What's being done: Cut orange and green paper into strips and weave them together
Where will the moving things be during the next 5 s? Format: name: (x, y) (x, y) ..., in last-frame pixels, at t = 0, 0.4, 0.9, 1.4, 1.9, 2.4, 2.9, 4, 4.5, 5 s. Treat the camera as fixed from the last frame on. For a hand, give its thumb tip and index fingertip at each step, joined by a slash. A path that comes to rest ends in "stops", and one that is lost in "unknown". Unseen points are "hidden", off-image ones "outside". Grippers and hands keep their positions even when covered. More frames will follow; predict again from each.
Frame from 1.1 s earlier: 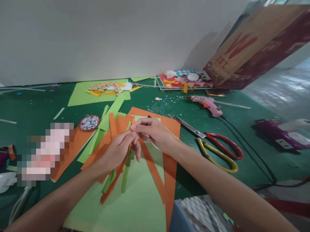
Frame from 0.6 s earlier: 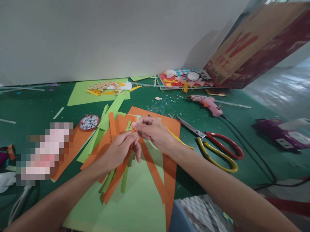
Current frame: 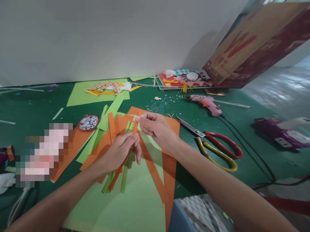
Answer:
folded orange paper strip: (125, 157) (127, 152) (127, 151) (128, 148) (129, 147) (129, 145) (130, 144) (130, 138) (131, 137) (132, 134)
left hand: (138, 134)/(136, 150) (134, 133)/(133, 147) (136, 134)/(135, 149) (138, 135)/(138, 145) (136, 135)/(136, 150) (134, 134)/(131, 146) (135, 135)/(133, 148) (135, 134)/(131, 146) (137, 136)/(133, 149) (136, 135)/(134, 151)
right hand: (136, 117)/(145, 125) (130, 126)/(137, 132) (129, 124)/(138, 131) (130, 123)/(140, 130) (130, 122)/(140, 129) (129, 126)/(138, 131) (129, 125)/(137, 131) (130, 125)/(136, 130) (130, 124)/(139, 132) (132, 120)/(140, 129)

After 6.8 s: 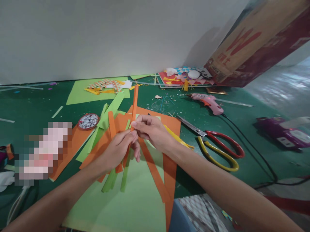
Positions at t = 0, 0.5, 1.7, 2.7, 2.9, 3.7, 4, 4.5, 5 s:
folded orange paper strip: (133, 126) (133, 122) (132, 120) (131, 117) (132, 117) (132, 114) (132, 113) (131, 112) (135, 109)

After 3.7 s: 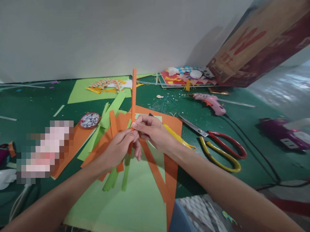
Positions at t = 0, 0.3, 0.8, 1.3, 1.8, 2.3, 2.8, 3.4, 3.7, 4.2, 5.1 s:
folded orange paper strip: (134, 113) (134, 112) (133, 111) (137, 108) (133, 102) (134, 100) (135, 98) (136, 96) (136, 93) (136, 93) (134, 94)

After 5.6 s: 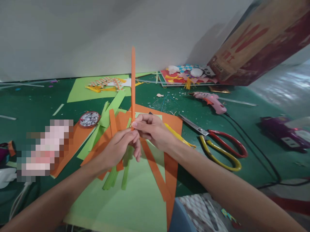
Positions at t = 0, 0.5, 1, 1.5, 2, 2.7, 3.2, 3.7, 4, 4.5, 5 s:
folded orange paper strip: (133, 92) (137, 89) (133, 86) (130, 93) (124, 101) (124, 104) (125, 105) (121, 104) (122, 102) (136, 103) (147, 95)
flat orange paper strip: (114, 129) (104, 131) (103, 132) (101, 129) stops
left hand: (136, 133)/(132, 144) (137, 132)/(133, 144) (136, 131)/(133, 144) (123, 116)/(128, 125) (128, 120)/(127, 128) (127, 120)/(126, 127) (127, 120)/(126, 128) (125, 118)/(124, 126) (124, 117)/(124, 125) (130, 120)/(129, 130) (131, 125)/(129, 134)
right hand: (132, 123)/(138, 128) (133, 120)/(139, 124) (131, 124)/(137, 129) (130, 126)/(138, 129) (126, 136)/(135, 135) (126, 139)/(133, 136) (126, 142)/(135, 141) (124, 145)/(132, 142) (122, 145)/(132, 141) (128, 138)/(135, 136) (132, 126)/(140, 128)

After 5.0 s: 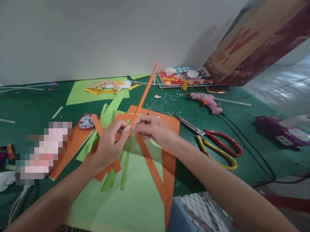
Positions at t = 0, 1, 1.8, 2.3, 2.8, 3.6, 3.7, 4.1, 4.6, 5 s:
folded orange paper strip: (144, 97) (140, 107) (136, 116) (133, 126) (129, 132) (127, 141) (126, 144) stops
left hand: (129, 127)/(127, 135) (129, 131)/(129, 141) stops
right hand: (130, 128)/(137, 130) (132, 121)/(142, 122) (133, 122)/(140, 123) (134, 121)/(141, 123) (132, 122)/(140, 124) (132, 121)/(140, 124) (130, 124)/(138, 126) (130, 125)/(137, 127) (130, 126)/(140, 128) (131, 126)/(140, 127)

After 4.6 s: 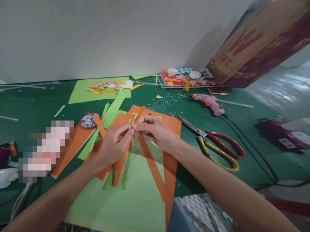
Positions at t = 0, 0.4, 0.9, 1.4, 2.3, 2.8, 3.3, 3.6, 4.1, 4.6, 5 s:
folded orange paper strip: (126, 146) (127, 145) (125, 148) (123, 151) (120, 155) (117, 160) (118, 161) (125, 147) (127, 141) (130, 136) (132, 135)
right hand: (133, 125)/(142, 128) (134, 125)/(143, 126) (133, 126)/(143, 128) (133, 127)/(144, 128) (135, 124)/(147, 125) (135, 125)/(147, 125) (134, 124)/(142, 125) (140, 116)/(153, 121) (138, 118)/(152, 123) (136, 121)/(148, 125) (137, 119)/(152, 123)

